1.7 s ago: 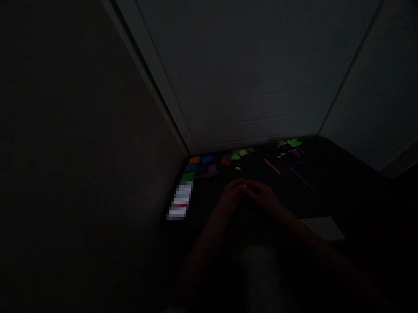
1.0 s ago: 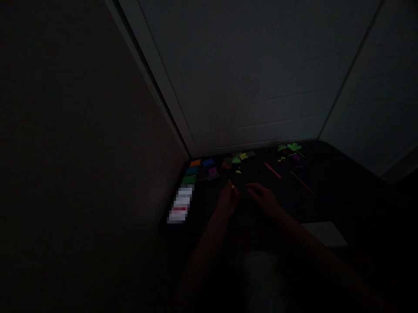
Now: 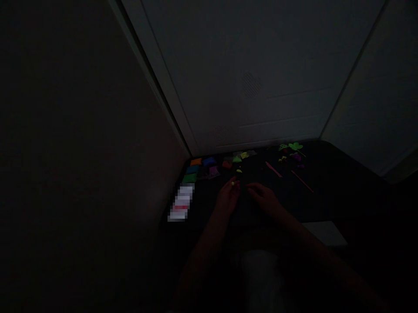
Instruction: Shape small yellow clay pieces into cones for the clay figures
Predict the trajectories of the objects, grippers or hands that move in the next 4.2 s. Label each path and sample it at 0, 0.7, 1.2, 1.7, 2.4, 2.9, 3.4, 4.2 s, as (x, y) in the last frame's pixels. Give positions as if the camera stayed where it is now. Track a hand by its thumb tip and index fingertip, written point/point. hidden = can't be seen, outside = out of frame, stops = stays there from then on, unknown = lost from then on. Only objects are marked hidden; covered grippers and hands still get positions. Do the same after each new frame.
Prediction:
small yellow clay piece: (233, 183) (232, 184) (235, 183) (237, 182) (234, 182) (235, 182) (235, 182) (243, 186)
left hand: (234, 183)/(234, 179) (231, 179)/(232, 182) (236, 183)/(233, 182) (237, 184)/(234, 178) (234, 184)/(232, 179) (233, 183)/(232, 180) (235, 184)/(233, 179) (243, 185)/(241, 180)

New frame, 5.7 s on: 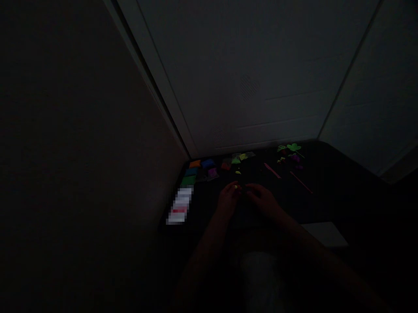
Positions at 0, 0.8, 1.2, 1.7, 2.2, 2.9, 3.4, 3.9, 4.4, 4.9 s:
small yellow clay piece: (236, 186) (228, 187) (233, 184) (234, 185) (227, 186) (233, 185) (224, 187) (224, 185) (228, 183) (231, 184)
left hand: (237, 185)/(237, 183) (226, 180)/(228, 189) (232, 184)/(233, 183) (236, 186)/(233, 182) (223, 179)/(229, 189) (234, 185)/(233, 181) (219, 179)/(226, 190) (222, 181)/(226, 186) (226, 183)/(228, 182) (232, 186)/(230, 181)

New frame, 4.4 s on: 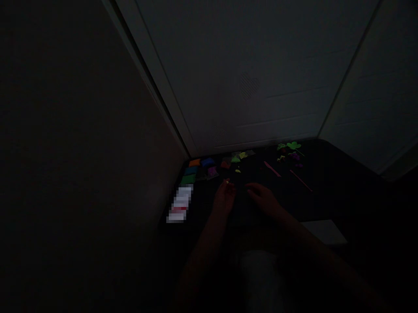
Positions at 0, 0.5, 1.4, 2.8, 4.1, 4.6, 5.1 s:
small yellow clay piece: (227, 182) (231, 183) hidden (223, 182) (227, 184) (227, 183) (239, 186)
left hand: (225, 181)/(228, 181) (232, 185)/(229, 179) (228, 182)/(227, 182) (223, 182)/(225, 185) (230, 186)/(227, 183) (226, 183)/(228, 183) (236, 183)/(239, 184)

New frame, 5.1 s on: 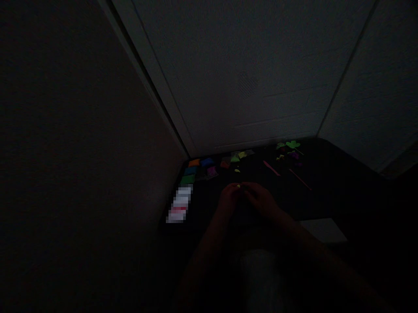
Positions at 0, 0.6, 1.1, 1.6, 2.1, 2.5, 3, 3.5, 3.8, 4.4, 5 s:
small yellow clay piece: (238, 185) (244, 189) (245, 188) (246, 187) (248, 186) (250, 184) (246, 190) (244, 189) stops
left hand: (235, 182)/(239, 184) (242, 186)/(244, 189) (245, 190)/(247, 189) (246, 191)/(247, 190) (243, 186)/(245, 189) (243, 185)/(245, 189) (243, 186)/(245, 189) (246, 188)/(247, 187) (245, 190)/(247, 185) (239, 182)/(242, 189) (244, 186)/(247, 186)
right hand: (247, 192)/(242, 184) (245, 194)/(240, 188) (246, 194)/(243, 189) (246, 194)/(244, 191) (248, 188)/(245, 187) (250, 186)/(247, 185) (246, 193)/(248, 192) (247, 192)/(244, 187) stops

